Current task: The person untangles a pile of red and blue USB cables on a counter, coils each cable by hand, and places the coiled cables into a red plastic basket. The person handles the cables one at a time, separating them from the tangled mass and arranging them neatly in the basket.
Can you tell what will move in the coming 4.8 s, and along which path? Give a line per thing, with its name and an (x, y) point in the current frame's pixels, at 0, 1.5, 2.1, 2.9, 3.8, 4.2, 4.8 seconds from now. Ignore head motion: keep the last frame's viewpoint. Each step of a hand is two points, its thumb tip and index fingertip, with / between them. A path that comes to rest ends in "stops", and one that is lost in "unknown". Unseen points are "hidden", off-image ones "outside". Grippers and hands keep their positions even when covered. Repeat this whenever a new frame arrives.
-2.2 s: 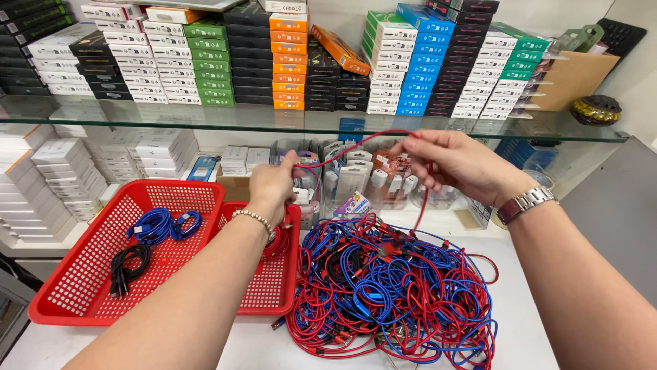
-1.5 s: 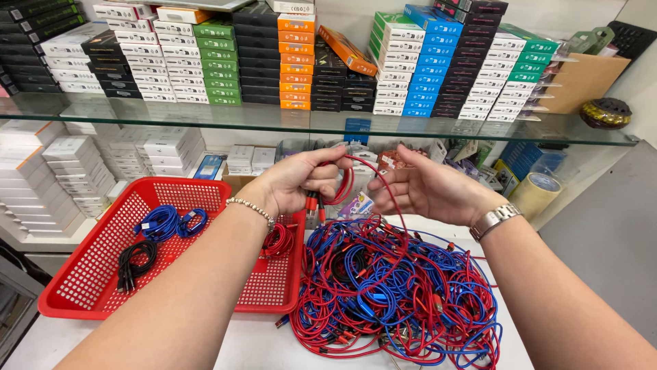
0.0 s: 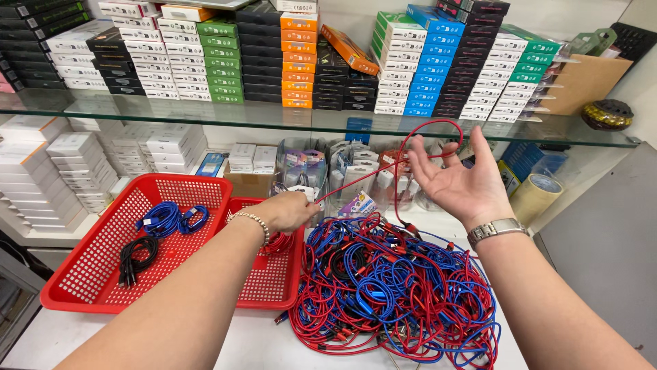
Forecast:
red USB cable: (375, 173) (299, 164) (335, 166) (335, 184) (326, 189) (332, 202) (317, 205)
left hand: (321, 208)/(303, 227) (312, 150)/(318, 161) (328, 128)/(340, 134) (324, 144)/(335, 157) (335, 161)/(339, 193) (331, 163)/(336, 189) (317, 201)/(308, 196)
right hand: (471, 131)/(456, 148) (308, 219)/(291, 230) (363, 192)/(352, 196) (346, 201)/(344, 205) (342, 191)/(333, 176) (335, 194)/(328, 197) (330, 203)/(323, 203)

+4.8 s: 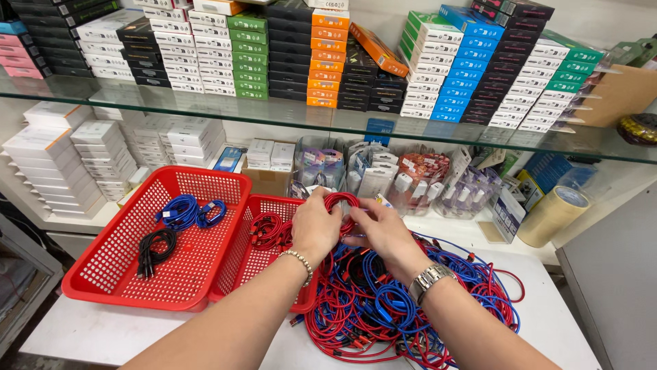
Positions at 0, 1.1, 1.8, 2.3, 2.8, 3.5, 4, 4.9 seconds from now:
red USB cable: (342, 212) (283, 231) (291, 233) (298, 236) stops
red USB cable: hidden hidden hidden hidden hidden (410, 232) (398, 223) (501, 238)
tangled pile of red and blue cables: (400, 302) (400, 302) (400, 302) (421, 289) (430, 296) (422, 300) (419, 297) (410, 301)
left hand: (340, 206)/(331, 200) (261, 245)/(258, 209) (320, 228)/(321, 192) (406, 275)/(399, 257) (421, 283)/(407, 268) (420, 244)/(417, 240) (410, 261)/(400, 255) (477, 226)/(488, 237)
right hand: (354, 210)/(347, 208) (279, 213)/(281, 209) (328, 216)/(333, 218) (413, 276)/(404, 254) (445, 245)/(446, 233) (445, 260)/(453, 256) (468, 309)/(499, 328) (527, 242)/(509, 242)

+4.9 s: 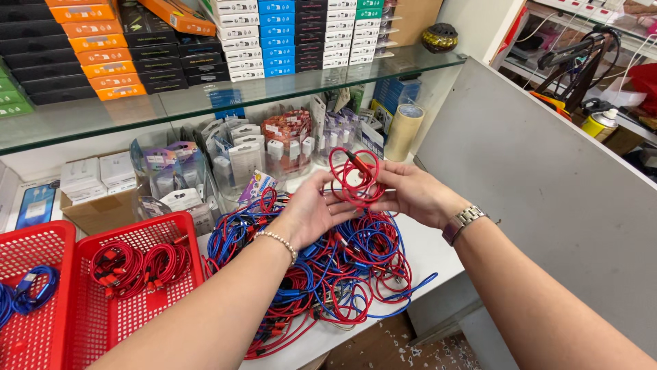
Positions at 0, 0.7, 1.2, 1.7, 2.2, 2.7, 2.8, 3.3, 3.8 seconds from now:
red USB cable: (355, 177) (304, 205) (261, 187) (298, 187) (307, 196) (259, 197) (259, 192) (254, 182) (265, 190)
blue USB cable: (411, 290) (411, 290) (411, 290) (411, 290) (376, 210) hidden hidden hidden hidden
left hand: (333, 173)/(348, 179) (278, 184)/(287, 191) (272, 191)/(288, 181) (308, 192)/(326, 180) (308, 188)/(322, 188) (231, 167)/(250, 162) (221, 159)/(240, 156) (248, 211)/(250, 221) (132, 230)/(147, 228)
right hand: (374, 172)/(362, 178) (372, 253)/(370, 262) (346, 198)/(356, 171) (390, 241)/(412, 223) (388, 167)/(390, 171) (291, 220)/(277, 192) (265, 223)/(256, 202) (268, 168)/(264, 177) (385, 144)/(377, 147)

